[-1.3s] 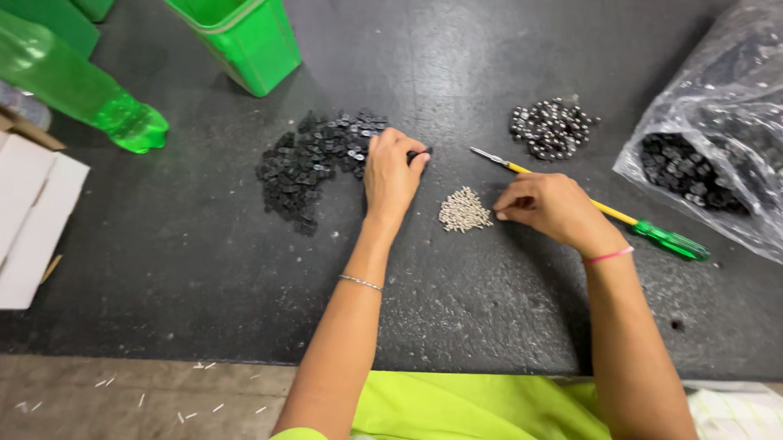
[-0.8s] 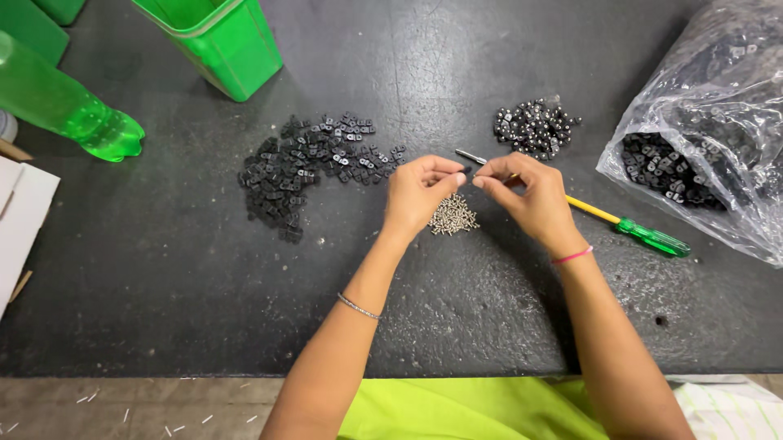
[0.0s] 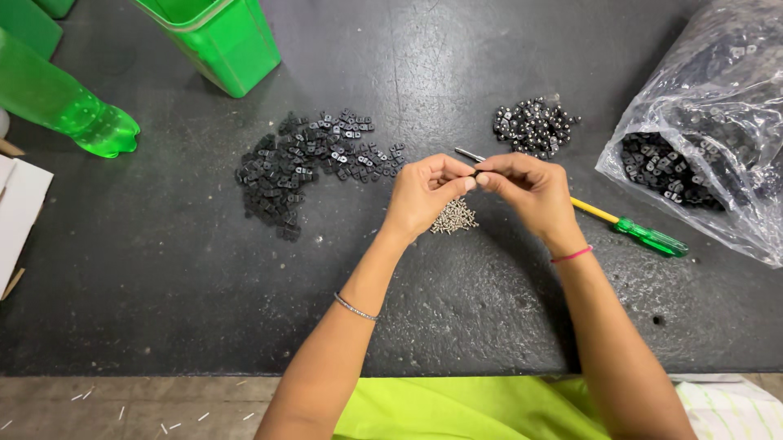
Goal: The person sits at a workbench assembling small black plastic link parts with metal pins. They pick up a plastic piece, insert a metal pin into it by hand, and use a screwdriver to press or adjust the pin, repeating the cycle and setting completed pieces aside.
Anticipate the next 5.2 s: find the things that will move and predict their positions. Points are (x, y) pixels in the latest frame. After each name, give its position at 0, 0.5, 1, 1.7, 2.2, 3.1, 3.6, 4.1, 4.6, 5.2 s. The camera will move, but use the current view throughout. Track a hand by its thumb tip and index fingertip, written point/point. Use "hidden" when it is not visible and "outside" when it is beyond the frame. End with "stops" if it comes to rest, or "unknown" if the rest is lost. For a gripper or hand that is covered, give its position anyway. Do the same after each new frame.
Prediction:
small black plastic link piece: (473, 175) (473, 162) (436, 143) (429, 147) (468, 166) (480, 176) (482, 178) (479, 171) (444, 150) (416, 137)
small silver metal pin: hidden hidden (471, 213) (481, 184) (472, 169) (480, 176) (482, 178) (479, 171) (444, 147) (416, 136)
yellow screwdriver with green handle: (571, 200) (571, 200) (571, 200) (571, 200) (571, 200) (571, 200) (571, 200) (571, 200) (571, 200) (543, 194)
left hand: (469, 182)/(470, 174) (461, 165)/(462, 158) (433, 150)/(441, 138) (432, 152)/(435, 149) (464, 172)/(465, 163) (475, 183)/(473, 175) (479, 184)/(475, 178) (477, 179)/(478, 159) (446, 159)/(447, 147) (414, 144)/(420, 138)
right hand: (485, 177)/(483, 166) (483, 177)/(481, 164) (480, 219)/(475, 209) (487, 186)/(488, 180) (478, 173)/(483, 168) (488, 177)/(487, 170) (490, 176)/(490, 174) (492, 170)/(485, 164) (513, 177)/(524, 165) (483, 176)/(484, 162)

